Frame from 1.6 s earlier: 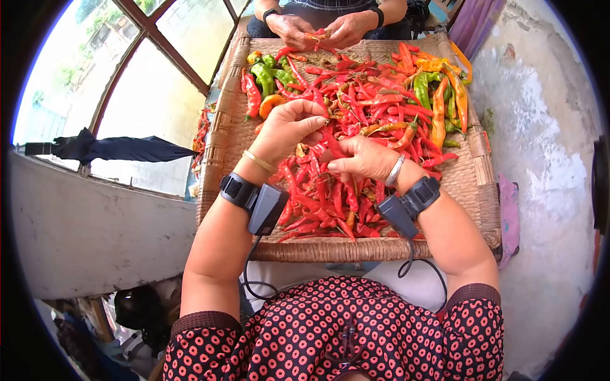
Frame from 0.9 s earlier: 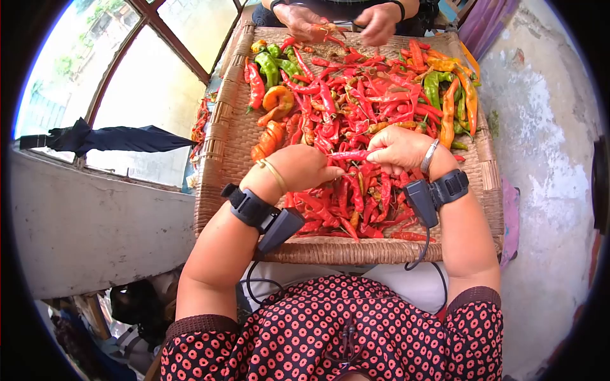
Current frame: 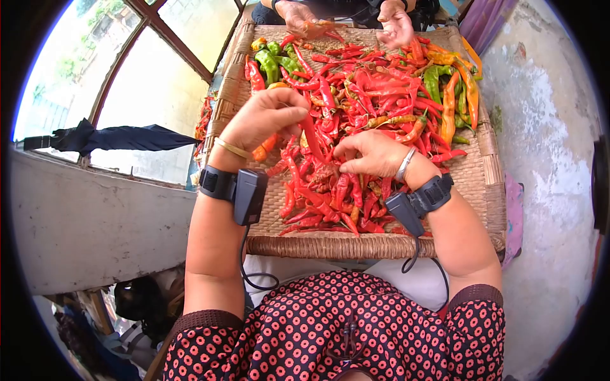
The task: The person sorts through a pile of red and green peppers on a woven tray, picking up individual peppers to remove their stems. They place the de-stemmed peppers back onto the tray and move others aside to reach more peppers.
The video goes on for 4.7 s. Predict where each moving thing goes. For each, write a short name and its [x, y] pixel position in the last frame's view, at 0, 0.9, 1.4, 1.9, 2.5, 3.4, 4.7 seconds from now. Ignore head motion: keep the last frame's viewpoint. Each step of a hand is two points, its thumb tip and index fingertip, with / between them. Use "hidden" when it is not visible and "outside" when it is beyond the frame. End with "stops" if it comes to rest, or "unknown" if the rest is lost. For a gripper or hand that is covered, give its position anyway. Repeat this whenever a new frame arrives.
left hand: [303, 110]/[306, 111] [356, 153]/[359, 156] [317, 104]/[316, 103] [348, 146]/[346, 144] [318, 88]/[320, 80] [350, 149]/[344, 156] [340, 164]/[340, 157]
right hand: [344, 172]/[339, 156] [356, 129]/[344, 126] [345, 172]/[353, 164] [356, 132]/[360, 138] [342, 163]/[342, 151] [359, 113]/[357, 121] [362, 164]/[363, 157]

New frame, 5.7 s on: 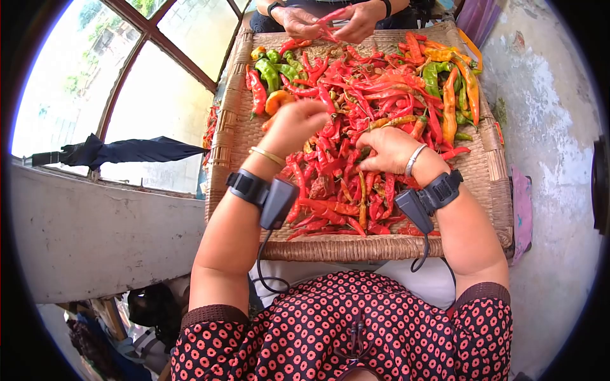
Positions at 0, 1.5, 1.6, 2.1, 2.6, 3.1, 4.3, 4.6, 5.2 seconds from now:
red chili pepper: hidden hidden hidden hidden [353, 154] [363, 176] hidden hidden hidden
red chili pepper: hidden hidden hidden hidden hidden hidden [327, 153] [330, 87] hidden
left hand: [327, 120]/[326, 110] [295, 174]/[276, 170] [298, 172]/[278, 168] [317, 180]/[309, 180] [330, 156]/[334, 145] [349, 167]/[351, 165] [335, 142]/[334, 152] [322, 95]/[337, 97] [356, 169]/[352, 169]
right hand: [364, 164]/[364, 149] [351, 175]/[344, 165] [353, 175]/[346, 164] [356, 179]/[352, 170] [374, 154]/[374, 153] [359, 165]/[362, 171] [386, 165]/[393, 173] [383, 172]/[385, 177] [377, 155]/[380, 165]

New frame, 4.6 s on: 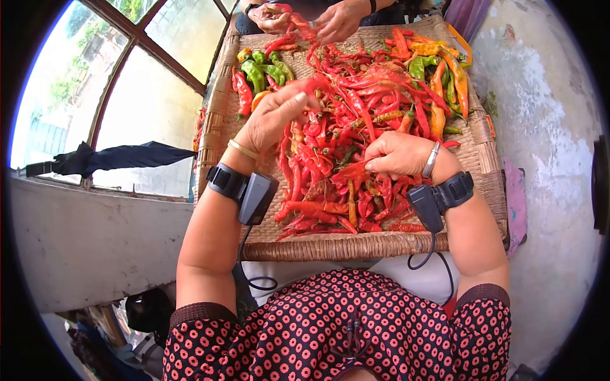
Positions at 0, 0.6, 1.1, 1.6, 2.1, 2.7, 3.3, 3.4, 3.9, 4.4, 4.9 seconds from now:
long red chili pepper: [351, 171] [350, 156] [316, 59] hidden hidden hidden hidden hidden hidden hidden hidden
red chili pepper: hidden hidden hidden [348, 136] [313, 95] hidden hidden hidden hidden hidden hidden
orange-red pepper with green stem: hidden hidden hidden hidden hidden [382, 138] [357, 161] [353, 162] [347, 162] [337, 118] [325, 109]
left hand: [304, 94]/[320, 95] [342, 167]/[338, 167] [295, 83]/[301, 81] [343, 146]/[345, 140] [308, 98]/[314, 98] [348, 160]/[351, 147] [345, 172]/[340, 163] [343, 174]/[343, 163] [339, 172]/[336, 161] [328, 122]/[329, 137] [325, 126]/[328, 125]
right hand: [370, 169]/[373, 174] [362, 152]/[366, 162] [375, 138]/[374, 132] [360, 138]/[359, 135] [389, 122]/[391, 117] [400, 147]/[403, 137] [332, 294]/[338, 288] [320, 342]/[327, 330] [362, 354]/[365, 339] [420, 102]/[420, 82] [388, 140]/[399, 137]

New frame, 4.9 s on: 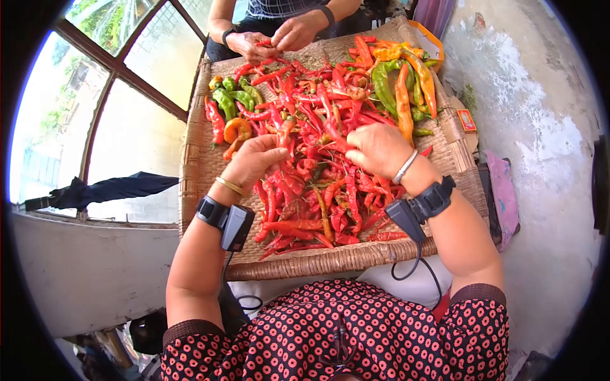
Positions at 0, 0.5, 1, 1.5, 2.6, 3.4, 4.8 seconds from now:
red chili pepper: [338, 141] [328, 167] [321, 175] hidden hidden hidden hidden
left hand: [287, 149]/[290, 147] [302, 123]/[300, 117] [306, 181]/[305, 183] [315, 127]/[310, 113] [305, 156]/[319, 147] [279, 130]/[279, 126] [306, 162]/[311, 142]
right hand: [350, 155]/[361, 150] [337, 180]/[346, 181] [339, 165]/[340, 165] [367, 142]/[373, 129] [365, 150]/[362, 138] [379, 168]/[367, 160] [327, 167]/[321, 166]

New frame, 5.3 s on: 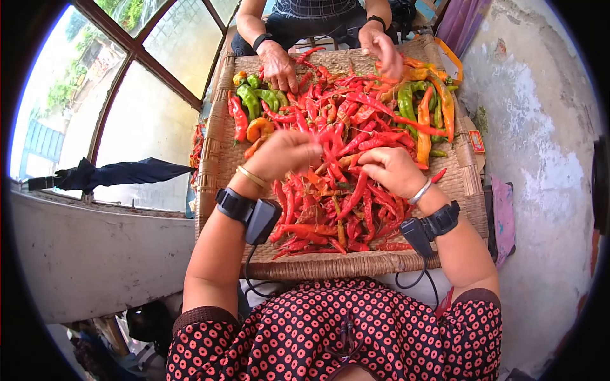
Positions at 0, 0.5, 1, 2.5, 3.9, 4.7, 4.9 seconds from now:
red chili pepper: hidden hidden hidden [360, 166] [293, 99] hidden hidden
left hand: [319, 150]/[322, 153] [346, 194]/[352, 182] [345, 199]/[344, 197] [358, 187]/[358, 189] [294, 108]/[299, 101] [308, 118]/[308, 107] [324, 154]/[324, 143]
right hand: [365, 166]/[360, 159] [374, 186]/[367, 178] [364, 181]/[360, 174] [364, 165]/[359, 165] [371, 220]/[373, 215] [411, 131]/[415, 122] [418, 136]/[420, 126]

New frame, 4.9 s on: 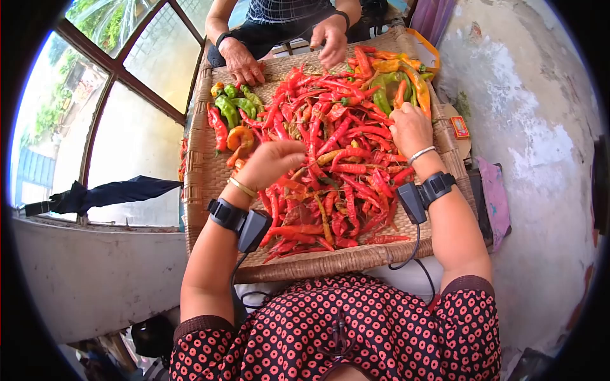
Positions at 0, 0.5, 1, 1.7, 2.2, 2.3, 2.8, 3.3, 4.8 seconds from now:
red chili pepper: hidden hidden [339, 189] [321, 142] hidden hidden hidden hidden hidden
red chili pepper: hidden hidden hidden hidden [344, 170] [344, 171] [297, 111] hidden hidden
red chili pepper: hidden hidden hidden hidden hidden hidden hidden [344, 186] [325, 154]
left hand: [300, 155]/[300, 144] [320, 184]/[324, 173] [326, 183]/[333, 158] [302, 160]/[305, 166] [325, 179]/[329, 169] [327, 181]/[331, 170] [292, 132]/[288, 117] [341, 199]/[347, 182] [305, 167]/[307, 162]
right hand: [394, 127]/[395, 117] [396, 134]/[397, 125] [359, 184]/[356, 180] [356, 144]/[361, 145] [359, 175]/[361, 167] [362, 175]/[363, 168] [349, 170]/[358, 166] [355, 193]/[358, 190] [345, 184]/[352, 178]

